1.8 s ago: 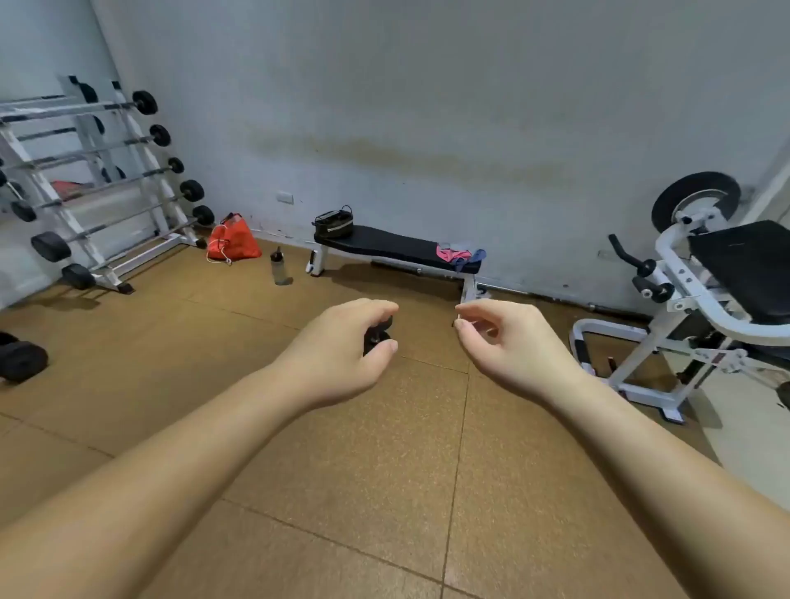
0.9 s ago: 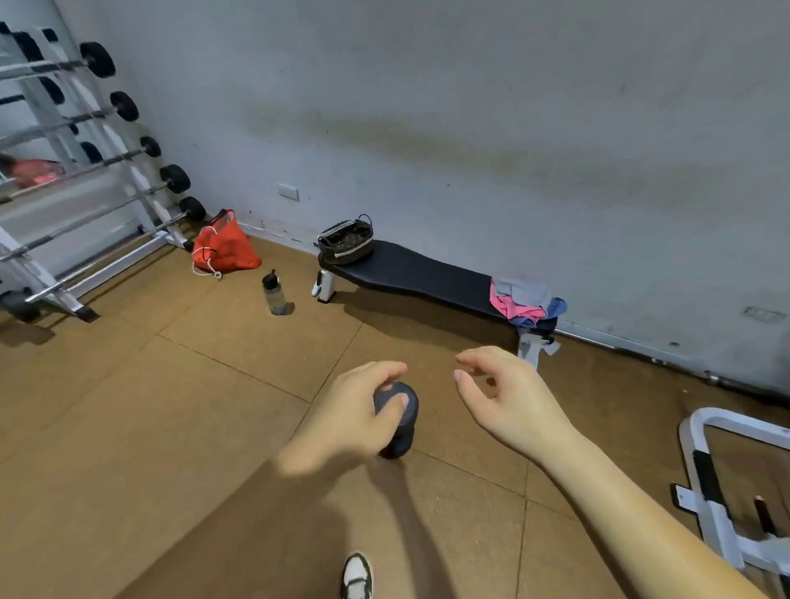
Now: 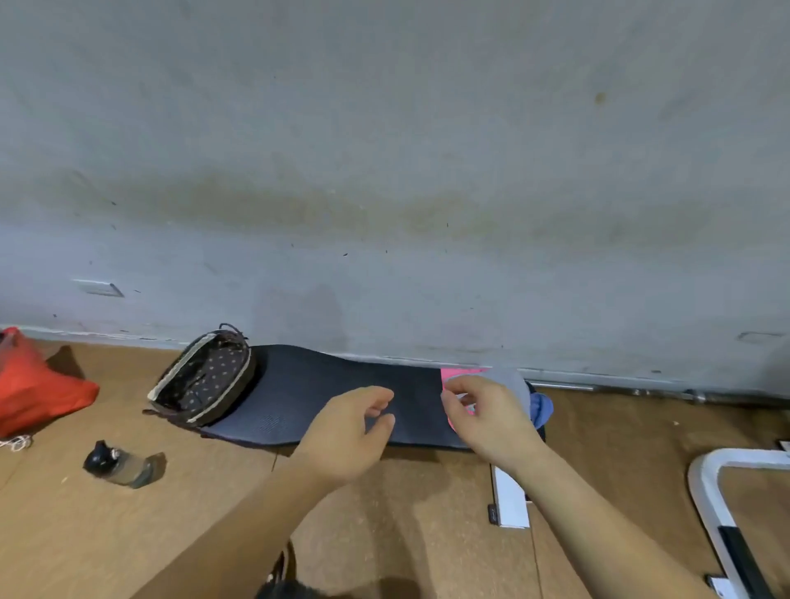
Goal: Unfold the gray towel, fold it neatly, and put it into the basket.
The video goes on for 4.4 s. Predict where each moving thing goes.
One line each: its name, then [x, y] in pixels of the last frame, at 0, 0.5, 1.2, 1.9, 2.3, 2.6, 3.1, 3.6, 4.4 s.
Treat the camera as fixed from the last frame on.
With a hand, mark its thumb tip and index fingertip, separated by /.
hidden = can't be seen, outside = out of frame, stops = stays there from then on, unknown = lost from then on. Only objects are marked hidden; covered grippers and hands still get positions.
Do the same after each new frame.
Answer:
gray towel: [509, 383] [509, 383] [470, 394] [397, 413] [390, 403] [375, 405] [347, 419] [350, 411] [344, 402]
left hand: [390, 415]/[391, 390] [386, 361]/[395, 352] [411, 413]/[418, 403] [388, 393]/[383, 395] [365, 388]/[354, 387] [329, 391]/[316, 394] [288, 400]/[275, 404] [298, 364]/[301, 356] [307, 380]/[303, 374]
right hand: [447, 394]/[443, 403] [443, 373]/[446, 370] [464, 392]/[465, 394] [406, 367]/[409, 371] [404, 359]/[406, 363] [407, 368]/[409, 374] [398, 378]/[402, 385] [380, 362]/[387, 358] [344, 405]/[357, 381]

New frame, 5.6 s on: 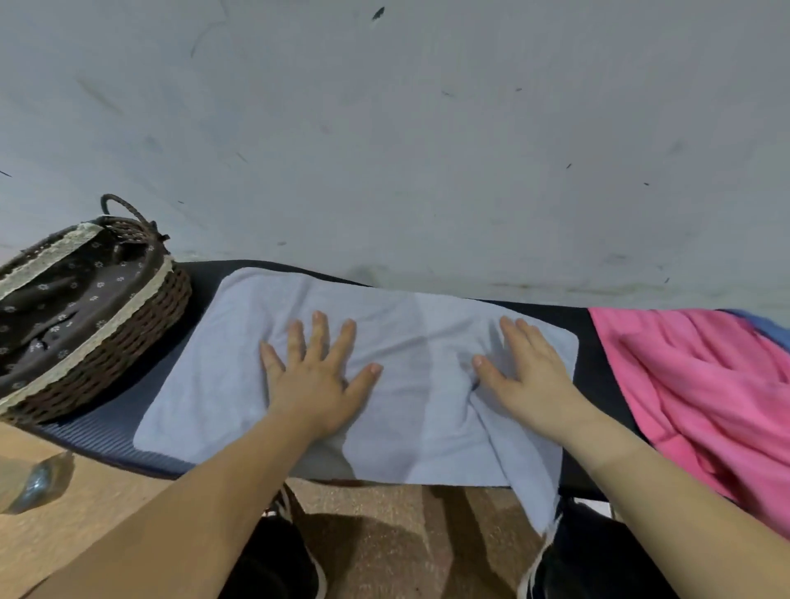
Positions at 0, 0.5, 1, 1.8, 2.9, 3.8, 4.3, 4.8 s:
gray towel: [389, 377] [364, 330] [456, 406] [388, 384] [424, 393] [481, 406] [411, 377] [350, 418]
left hand: [375, 364]/[349, 318] [551, 335]/[549, 312] [586, 316]/[582, 314] [521, 409]/[499, 345] [647, 480]/[628, 476] [732, 460]/[713, 475] [505, 392]/[501, 411] [308, 409]/[269, 435]
right hand: [477, 359]/[502, 319] [560, 394]/[598, 419] [590, 402]/[602, 417] [533, 422]/[539, 364] [606, 364]/[622, 377] [713, 325]/[730, 341] [537, 279]/[543, 290] [329, 288]/[337, 297]

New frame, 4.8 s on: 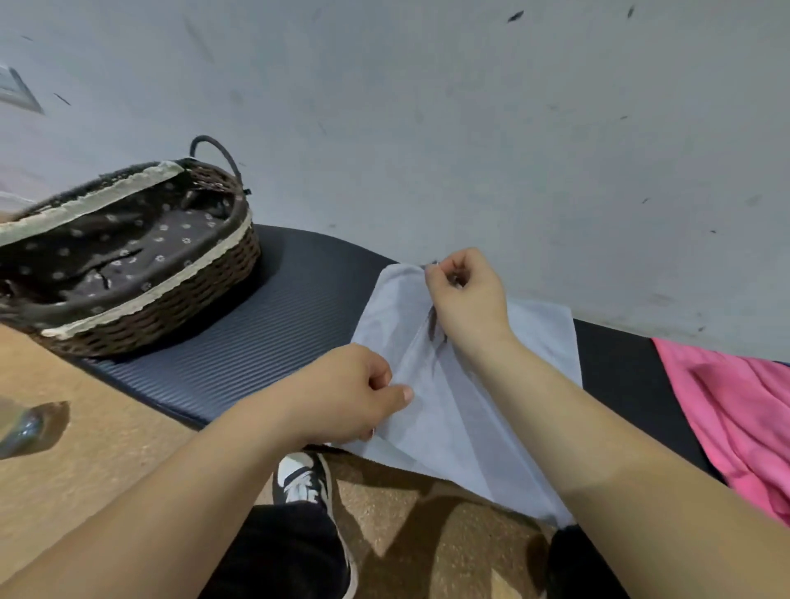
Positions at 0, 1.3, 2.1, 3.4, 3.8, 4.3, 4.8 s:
gray towel: [451, 401] [448, 389] [451, 397] [569, 437] [522, 411] [523, 398] [537, 401]
left hand: [411, 385]/[371, 404] [362, 373]/[339, 382] [356, 391]/[335, 390] [487, 276]/[472, 280] [438, 276]/[448, 284] [473, 322]/[469, 282] [433, 436]/[410, 395]
right hand: [434, 268]/[443, 278] [403, 262]/[405, 268] [394, 261]/[400, 268] [718, 310]/[725, 318] [628, 319]/[628, 329] [613, 339]/[611, 316] [610, 496]/[655, 496]

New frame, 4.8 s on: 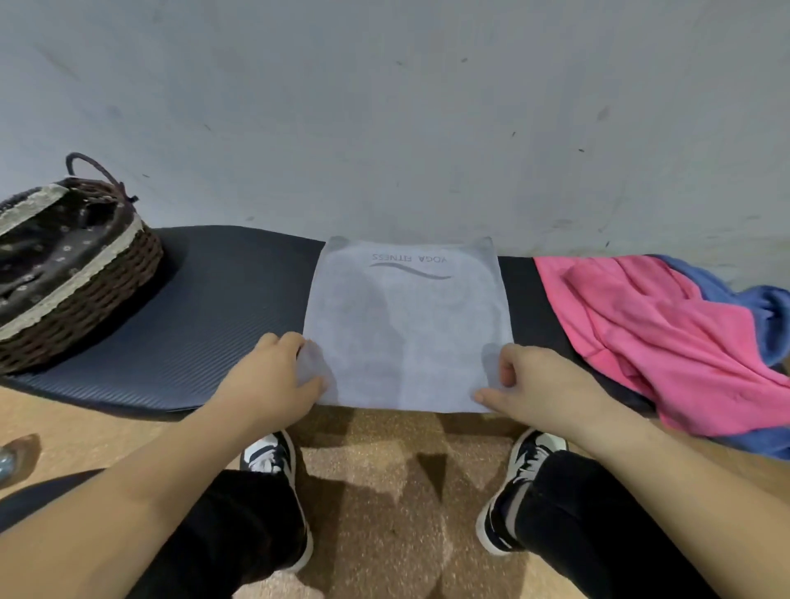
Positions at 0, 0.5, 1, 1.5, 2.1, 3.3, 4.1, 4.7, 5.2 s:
gray towel: [407, 327] [411, 326] [409, 328] [411, 331] [410, 325] [414, 323] [414, 326] [388, 312] [392, 312]
left hand: [323, 375]/[303, 347] [321, 351]/[311, 355] [311, 362]/[309, 362] [306, 382]/[297, 360] [327, 387]/[323, 385] [329, 270]/[332, 280] [346, 292]/[333, 279] [328, 264]/[315, 275] [345, 234]/[344, 253]
right hand: [474, 391]/[510, 382] [504, 372]/[520, 381] [510, 376]/[525, 390] [522, 397]/[536, 394] [488, 400]/[488, 381] [487, 281]/[496, 293] [491, 281]/[496, 287] [425, 318]/[439, 276] [425, 290]/[430, 277]

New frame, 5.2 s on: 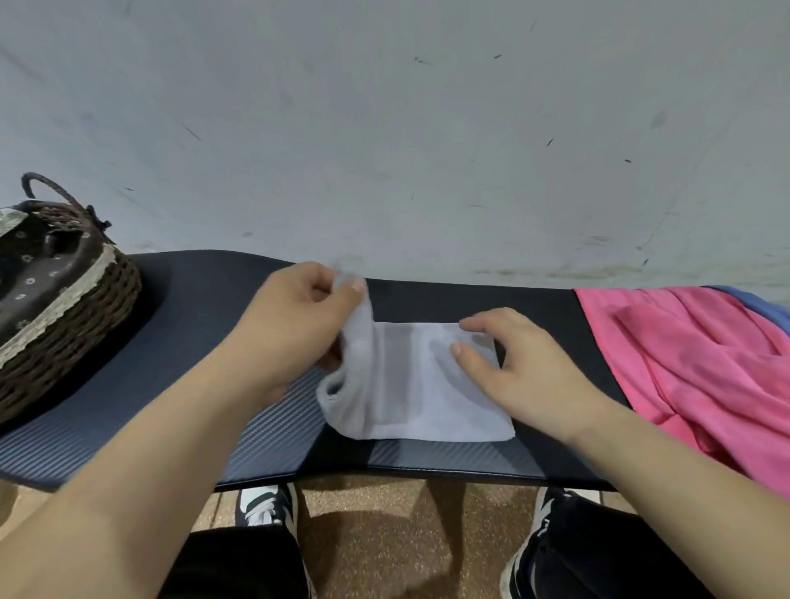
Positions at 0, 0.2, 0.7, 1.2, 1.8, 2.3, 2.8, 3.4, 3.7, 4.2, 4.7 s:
gray towel: [413, 377] [454, 383] [468, 395] [445, 380] [437, 376] [460, 370] [474, 370] [466, 338] [428, 342] [155, 375] outside
left hand: [355, 281]/[353, 304] [451, 304]/[439, 320] [464, 336]/[465, 330] [414, 377]/[383, 338] [410, 373]/[382, 372] [457, 339]/[434, 297] [473, 374]/[440, 309] [457, 351]/[457, 303] [436, 365]/[416, 336] [189, 376]/[151, 311] outside
right hand: [455, 346]/[458, 325] [478, 331]/[479, 351] [487, 335]/[494, 359] [473, 345]/[495, 345] [436, 414]/[452, 330] [466, 399]/[468, 346] [488, 343]/[491, 370] [489, 307]/[462, 307] [450, 297]/[436, 307] [269, 349]/[290, 343] [76, 296]/[105, 328]

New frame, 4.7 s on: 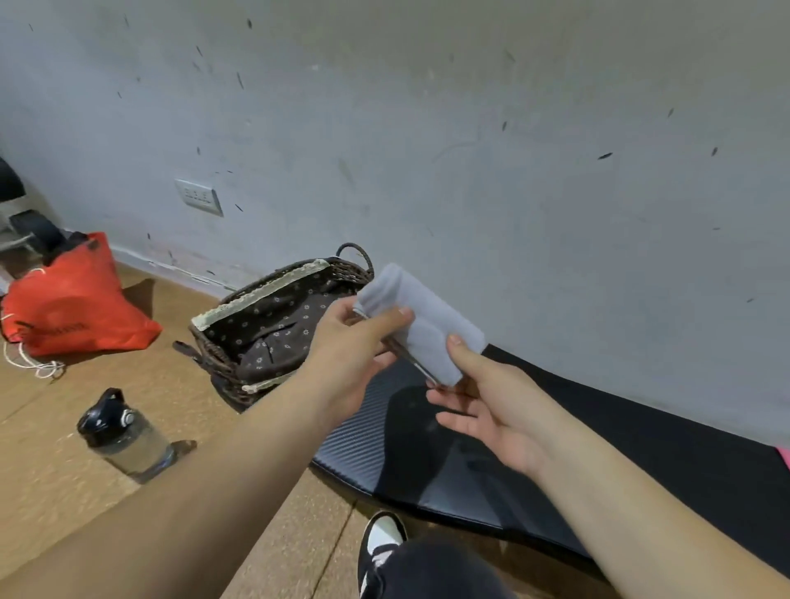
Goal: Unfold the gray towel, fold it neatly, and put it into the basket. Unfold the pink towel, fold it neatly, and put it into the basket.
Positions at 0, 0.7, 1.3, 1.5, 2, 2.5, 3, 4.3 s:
gray towel: [420, 324] [304, 301] [340, 311] [339, 311] [342, 304] [328, 303] stops
pink towel: [785, 457] [785, 457] [785, 457] [785, 457] [785, 457] [785, 457] [785, 457] outside
left hand: [412, 320]/[389, 305] [285, 271]/[250, 271] [325, 290]/[301, 306] [330, 295]/[294, 282] [357, 301]/[337, 296] [574, 349]/[571, 347] [741, 497]/[747, 492] [703, 438]/[687, 448]
right hand: [444, 342]/[432, 364] [335, 324]/[342, 332] [385, 296]/[383, 308] [385, 299]/[383, 311] [416, 303]/[411, 311] [631, 381]/[615, 392] outside [762, 430]/[769, 442]

